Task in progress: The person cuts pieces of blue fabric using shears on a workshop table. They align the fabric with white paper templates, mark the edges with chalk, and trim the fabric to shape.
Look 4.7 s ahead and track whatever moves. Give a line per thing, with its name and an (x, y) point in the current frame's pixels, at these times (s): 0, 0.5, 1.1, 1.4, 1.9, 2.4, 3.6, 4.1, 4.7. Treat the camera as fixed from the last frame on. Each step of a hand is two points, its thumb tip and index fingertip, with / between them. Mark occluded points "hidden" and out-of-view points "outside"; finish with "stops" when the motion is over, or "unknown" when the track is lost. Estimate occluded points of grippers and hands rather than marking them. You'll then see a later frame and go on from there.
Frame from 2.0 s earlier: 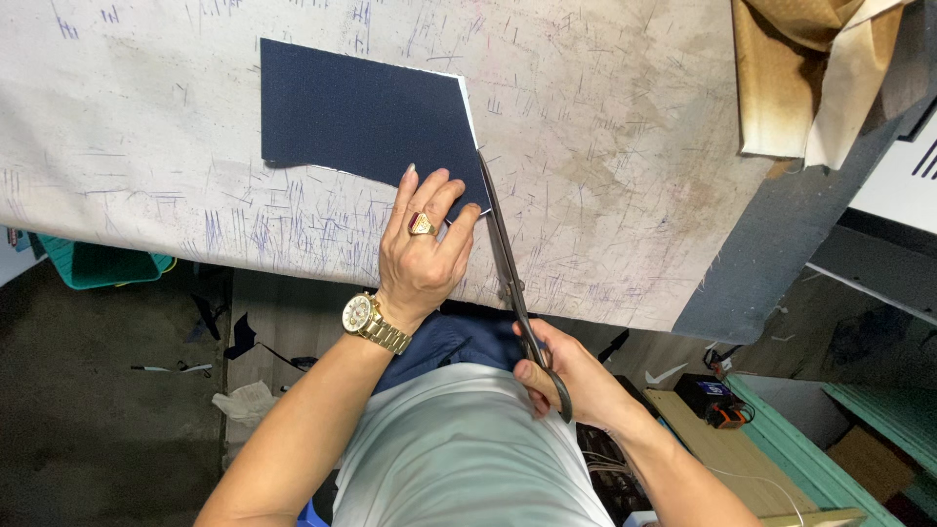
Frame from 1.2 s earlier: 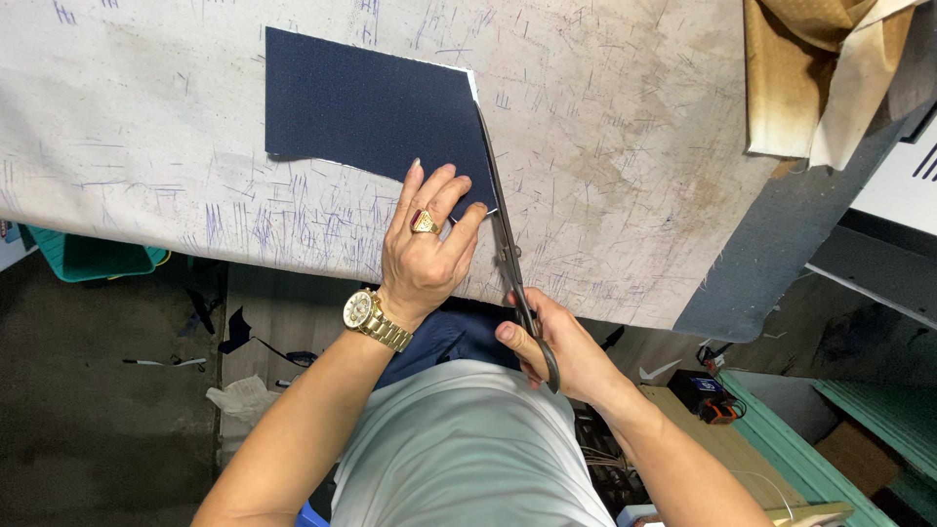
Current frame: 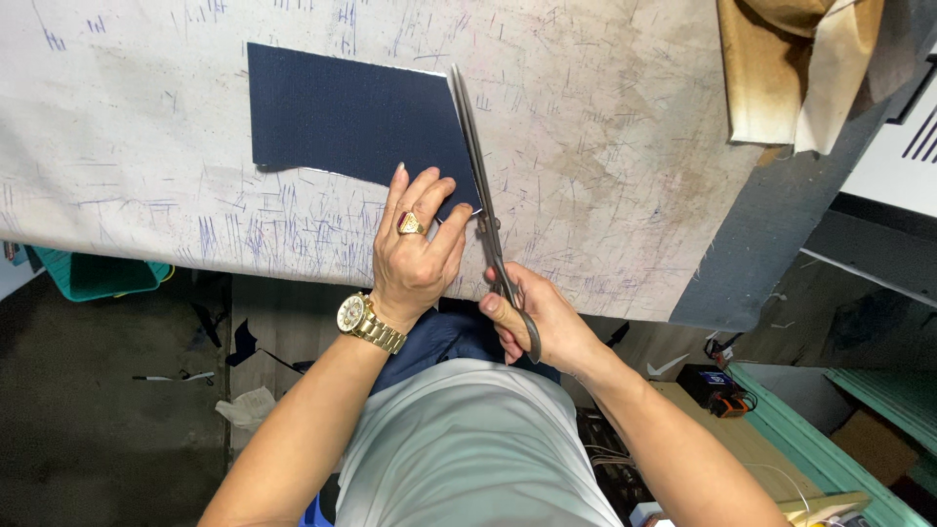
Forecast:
large metal tailor shears: (489, 224) (579, 219) (591, 119) (571, 107) (569, 105) (649, 126) (548, 300) (418, 339) (356, 353)
left hand: (464, 213)/(468, 207) (450, 205)/(453, 192) (419, 159)/(410, 149) (420, 158)/(408, 148) (422, 154)/(410, 144) (444, 157)/(433, 131) (388, 165)/(411, 155) (407, 165)/(417, 179) (401, 165)/(408, 178)
right hand: (477, 298)/(476, 290) (590, 296)/(577, 273) (668, 182)/(648, 164) (635, 181)/(623, 154) (628, 173)/(642, 155) (710, 207)/(673, 184) (530, 362)/(534, 330) (370, 403)/(375, 377) (301, 404)/(298, 387)

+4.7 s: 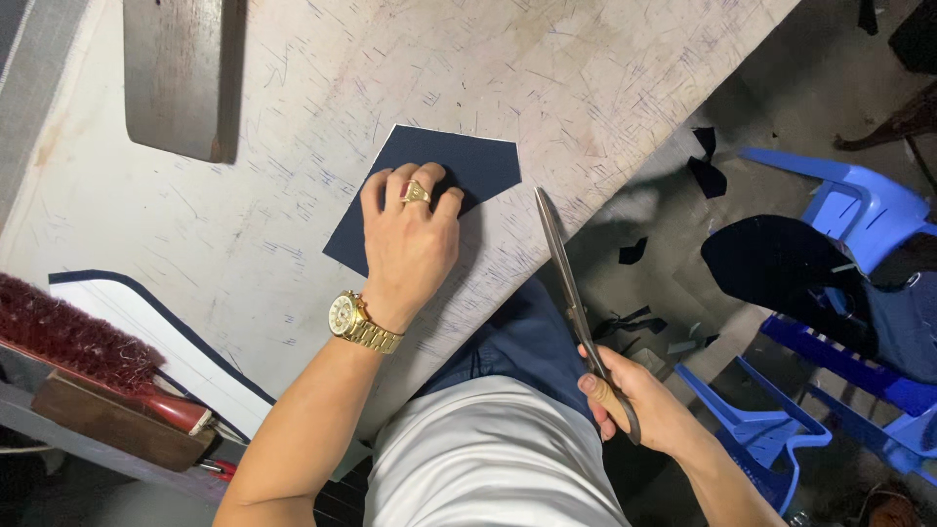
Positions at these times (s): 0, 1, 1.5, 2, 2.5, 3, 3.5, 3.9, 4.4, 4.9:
large metal tailor shears: (577, 313) (539, 288) (537, 288) (538, 289) (533, 277) (657, 286) (629, 236) (678, 173) (660, 127) (651, 122)
left hand: (440, 197)/(454, 196) (428, 200)/(445, 192) (428, 198)/(445, 191) (427, 198)/(443, 193) (429, 200)/(444, 192) (426, 200)/(444, 191) (431, 196)/(434, 188) (429, 213)/(441, 196) (450, 207)/(458, 189) (455, 206)/(457, 190)
right hand: (578, 378)/(570, 367) (532, 359)/(533, 339) (523, 355)/(532, 337) (519, 358)/(527, 335) (511, 350)/(531, 324) (618, 320)/(604, 317) (641, 310)/(641, 281) (759, 222)/(727, 201) (758, 155)/(740, 140) (754, 144)/(760, 118)

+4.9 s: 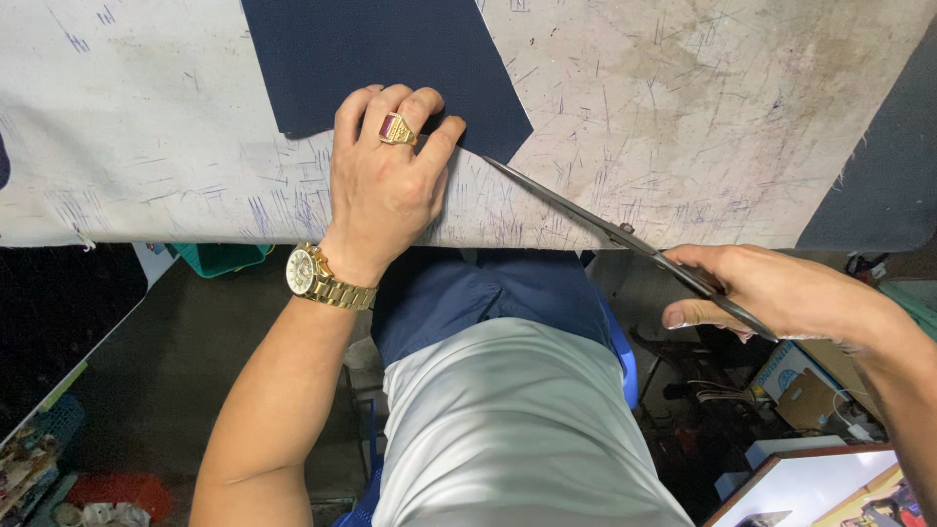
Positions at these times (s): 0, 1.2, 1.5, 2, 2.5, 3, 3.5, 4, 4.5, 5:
large metal tailor shears: (621, 234) (641, 247) (633, 235) (622, 224) (622, 221) (626, 220) (755, 228) (762, 84) (738, 85) (737, 59)
left hand: (440, 131)/(457, 121) (450, 148)/(476, 129) (448, 140)/(475, 125) (449, 141)/(475, 123) (444, 137)/(473, 123) (448, 138)/(475, 125) (560, 350)/(574, 346) (448, 161)/(464, 143) (387, 123)/(393, 89) (355, 90)/(347, 49)
right hand: (660, 318)/(676, 304) (691, 334)/(663, 297) (672, 320)/(678, 306) (662, 311)/(680, 291) (658, 313)/(680, 280) (661, 313)/(685, 272) (751, 326)/(770, 323) (712, 201)/(770, 147) (727, 195)/(755, 147) (732, 185)/(783, 102)

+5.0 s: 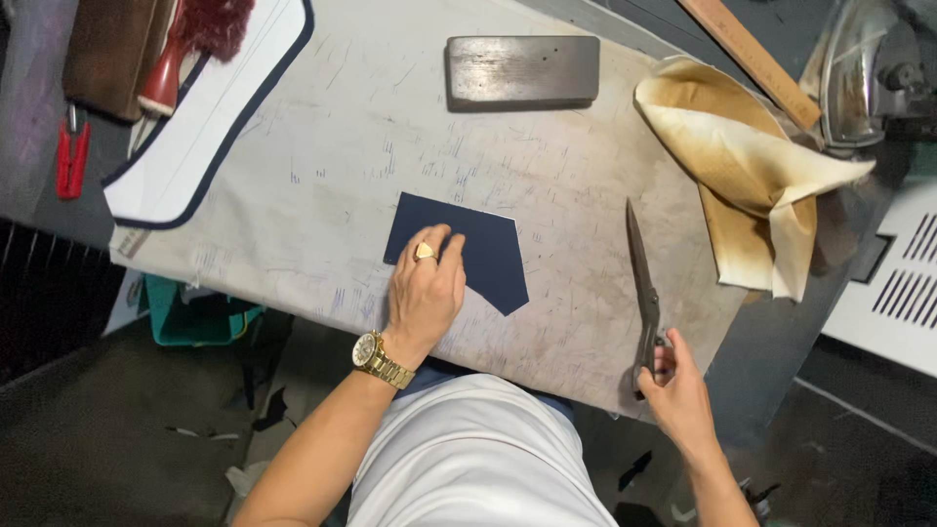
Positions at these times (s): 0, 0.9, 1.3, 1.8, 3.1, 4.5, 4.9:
large metal tailor shears: (647, 299) (533, 153) (519, 150) (516, 148) (570, 313) (450, 366) (451, 347)
left hand: (454, 255)/(460, 236) (446, 237)/(445, 212) (450, 238)/(442, 216) (447, 236)/(442, 219) (399, 245)/(379, 245) (399, 254)/(370, 240) (396, 252)/(366, 248)
right hand: (643, 370)/(671, 329) (602, 148)/(561, 151) (580, 178)/(574, 153) (576, 188)/(548, 144) (588, 374)/(609, 378) (475, 429)/(457, 422) (471, 407)/(472, 415)

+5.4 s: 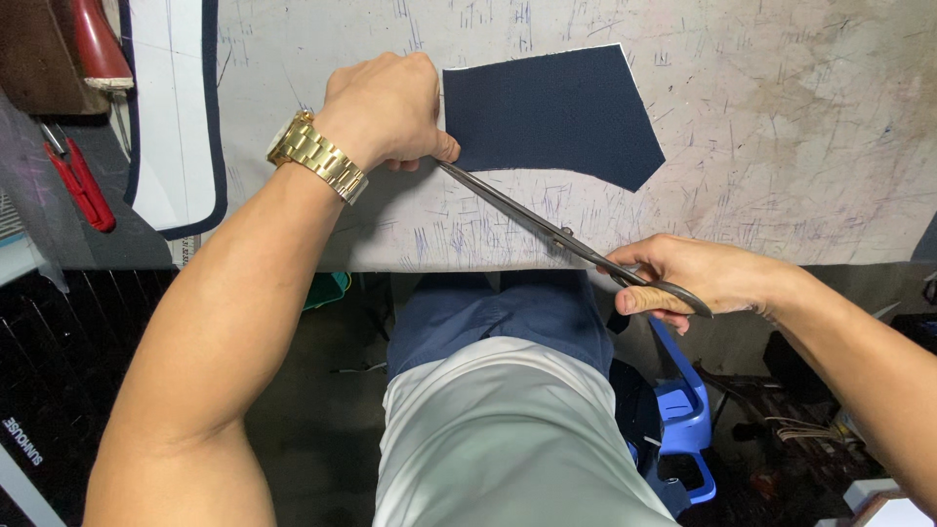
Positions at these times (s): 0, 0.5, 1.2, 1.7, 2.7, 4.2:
large metal tailor shears: (564, 237) (562, 236) (629, 279) (843, 152) (873, 110) (873, 110)
navy blue fabric piece: (550, 114) (550, 114) (550, 114) (560, 120) (781, 246) (611, 307)
red-handled bristle brush: (100, 38) (100, 38) (100, 38) (100, 38) outside hidden
left hand: (454, 156)/(414, 166) (453, 153)/(414, 164) (454, 154)/(408, 155) (480, 107)/(457, 103) outside (609, 377)/(634, 275)
right hand: (608, 308)/(619, 307) (607, 307)/(609, 303) (640, 357)/(638, 337) (770, 227)/(824, 252) (872, 259)/(861, 242) (641, 297)/(590, 241)

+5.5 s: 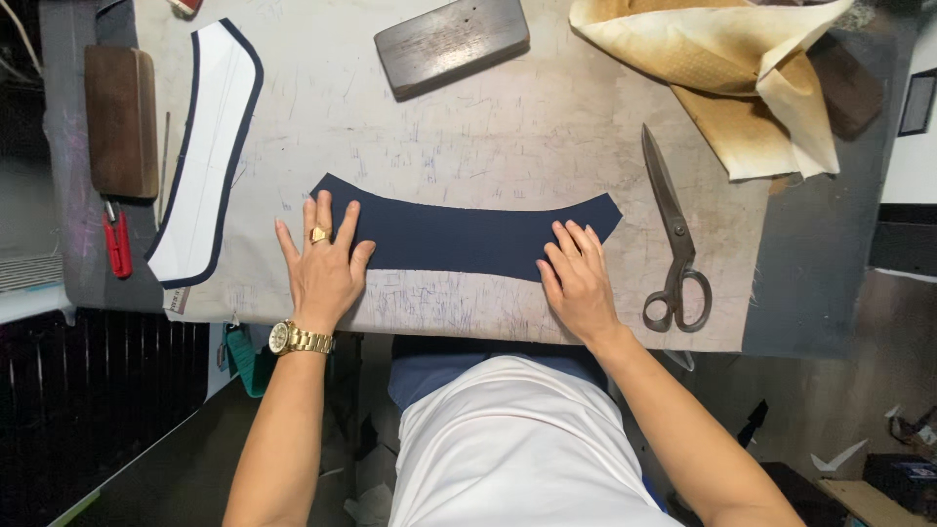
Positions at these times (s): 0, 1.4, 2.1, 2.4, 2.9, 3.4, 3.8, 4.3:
white collar piece with navy border: (209, 154) (335, 286) (462, 233) (463, 230) (468, 230) (465, 228) (457, 219) (449, 205)
left hand: (370, 240)/(356, 204) (302, 347)/(320, 337) (357, 217)/(344, 221) (352, 211)/(338, 218) (358, 216)/(336, 226) (347, 213)/(337, 216) (357, 221)/(351, 207) (414, 269)/(403, 223)
right hand: (537, 260)/(544, 244) (412, 235)/(425, 215) (566, 258)/(611, 240) (565, 257)/(614, 240) (566, 255)/(616, 238) (537, 257)/(553, 243) (534, 257)/(551, 246) (504, 256)/(519, 234)

